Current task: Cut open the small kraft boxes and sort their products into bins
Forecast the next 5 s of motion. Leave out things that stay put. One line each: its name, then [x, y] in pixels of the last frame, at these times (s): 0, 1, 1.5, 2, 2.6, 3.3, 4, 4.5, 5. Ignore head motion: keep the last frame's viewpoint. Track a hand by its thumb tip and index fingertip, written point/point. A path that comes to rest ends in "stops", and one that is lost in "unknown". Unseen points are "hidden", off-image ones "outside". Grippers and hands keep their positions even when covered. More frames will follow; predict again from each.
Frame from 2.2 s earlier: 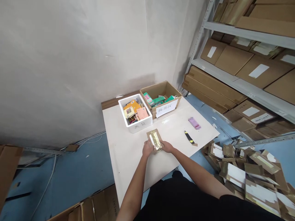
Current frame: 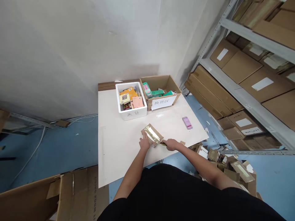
small kraft shipping box: [152, 135] [150, 135] [150, 135] [149, 135] [153, 135] [151, 137] [153, 135] [149, 137] [135, 139]
black and yellow utility knife: [163, 143] [164, 134] [164, 137] [161, 131] [161, 136] [163, 134] [162, 128] [160, 132] [143, 136]
left hand: [153, 141]/[147, 132] [151, 141]/[149, 135] [151, 140]/[150, 135] [144, 141]/[143, 136] [151, 142]/[154, 133] [155, 142]/[152, 134] [150, 141]/[148, 135] [141, 145]/[140, 138] [124, 149]/[123, 139]
right hand: [167, 146]/[161, 140] [161, 132]/[164, 135] [163, 137]/[167, 140] [155, 134]/[160, 133] [158, 141]/[163, 138] [162, 133]/[165, 138] [158, 132]/[162, 131] [159, 128]/[158, 131] [141, 133]/[140, 135]

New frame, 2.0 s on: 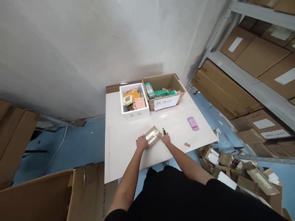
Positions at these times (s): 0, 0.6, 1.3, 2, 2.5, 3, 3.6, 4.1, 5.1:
small kraft shipping box: [152, 136] [155, 136] [154, 138] [155, 136] [151, 138] [137, 140] [134, 141] [136, 140] [141, 143]
black and yellow utility knife: [164, 132] [164, 137] [166, 135] [165, 129] [163, 133] [145, 137] [136, 132] [141, 140] [154, 146]
left hand: [146, 142]/[146, 137] [153, 143]/[156, 134] [157, 143]/[155, 135] [152, 142]/[150, 136] [143, 146]/[143, 138] [127, 149]/[126, 139] [130, 149]/[131, 136] [136, 147]/[132, 136] [143, 148]/[144, 140]
right hand: [157, 135]/[163, 134] [161, 142]/[166, 139] [164, 134]/[168, 140] [161, 133]/[165, 132] [162, 129]/[161, 132] [142, 134]/[142, 136] [132, 133]/[135, 135] [138, 141]/[140, 139] [151, 141]/[153, 147]

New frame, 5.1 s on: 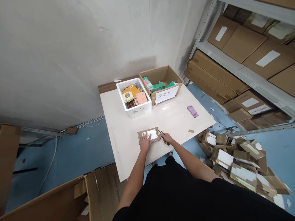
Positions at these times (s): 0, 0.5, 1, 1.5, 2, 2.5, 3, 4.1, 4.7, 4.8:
black and yellow utility knife: [163, 136] [162, 135] [162, 127] [164, 121] [167, 135] [175, 127] stops
left hand: [153, 140]/[151, 133] [147, 135]/[145, 130] [146, 138]/[151, 131] [154, 138]/[151, 132] [155, 139]/[151, 131] [149, 135]/[147, 129] [146, 135]/[141, 133] [145, 135]/[145, 139] [148, 129]/[143, 127] [149, 126]/[144, 124]
right hand: [159, 133]/[162, 137] [158, 137]/[162, 137] [157, 131]/[162, 130] [163, 119]/[164, 124] [164, 135]/[169, 139] [178, 123]/[180, 123] [153, 128]/[157, 122] [151, 129]/[151, 128] [154, 128]/[153, 126] [154, 128]/[152, 125]

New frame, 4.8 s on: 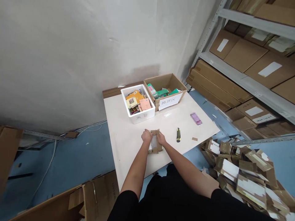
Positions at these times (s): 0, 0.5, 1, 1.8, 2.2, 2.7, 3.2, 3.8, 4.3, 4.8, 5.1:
left hand: [152, 133]/[148, 131] [143, 135]/[140, 131] [151, 149]/[150, 147] [155, 149]/[153, 145] [151, 150]/[153, 152] [154, 155]/[154, 153] [160, 154]/[158, 143] [160, 154]/[157, 144] [159, 155]/[158, 148] stops
right hand: [157, 135]/[156, 132] [158, 136]/[161, 131] [157, 136]/[154, 131] [155, 134]/[154, 127] [154, 133]/[155, 127] [155, 135]/[151, 133] [153, 132]/[149, 131] [153, 142]/[152, 135] [151, 137]/[154, 135] stops

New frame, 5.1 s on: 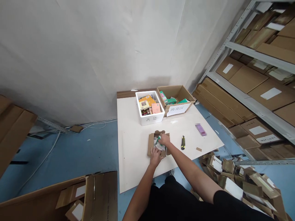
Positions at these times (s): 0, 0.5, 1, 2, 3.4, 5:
small kraft shipping box: [158, 144] [158, 146] [150, 141] stops
green product carton: [159, 139] [161, 132] [172, 131] [171, 135] [184, 136] [184, 136]
pale green bottle with silver cap: hidden hidden hidden [171, 134] [186, 120] [193, 117]
left hand: [162, 157]/[162, 151] [161, 156]/[160, 149] [151, 154]/[151, 154] [169, 135]/[168, 129] [189, 119]/[177, 109] [198, 111]/[182, 99]
right hand: [159, 139]/[160, 136] [163, 128]/[163, 124] [175, 128]/[175, 123] [176, 134]/[172, 132] [189, 121]/[184, 113] [195, 125]/[192, 107]

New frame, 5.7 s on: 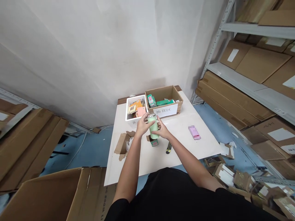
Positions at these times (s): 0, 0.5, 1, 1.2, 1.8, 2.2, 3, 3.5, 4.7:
small kraft shipping box: [125, 145] [125, 145] [125, 145] [125, 145] [125, 145] [125, 145] [125, 145] [125, 145] [173, 139]
green product carton: [153, 142] [154, 142] [152, 139] [153, 141] [152, 141] [151, 139] [156, 99] stops
pale green bottle with silver cap: [153, 126] [149, 132] [148, 135] [150, 138] hidden hidden hidden hidden hidden
left hand: [154, 122]/[147, 111] [149, 130]/[143, 123] [149, 137]/[145, 130] [152, 140]/[150, 134] [152, 147]/[149, 142] [152, 142]/[149, 139] [141, 98]/[136, 94] [131, 130]/[129, 125] [166, 149]/[168, 149]
right hand: [153, 133]/[157, 116] [155, 138]/[155, 136] [155, 135]/[157, 138] [156, 135]/[158, 138] [154, 143]/[156, 143] [152, 142]/[154, 138] [153, 97]/[155, 92] [148, 121]/[148, 115] [177, 152]/[174, 150]

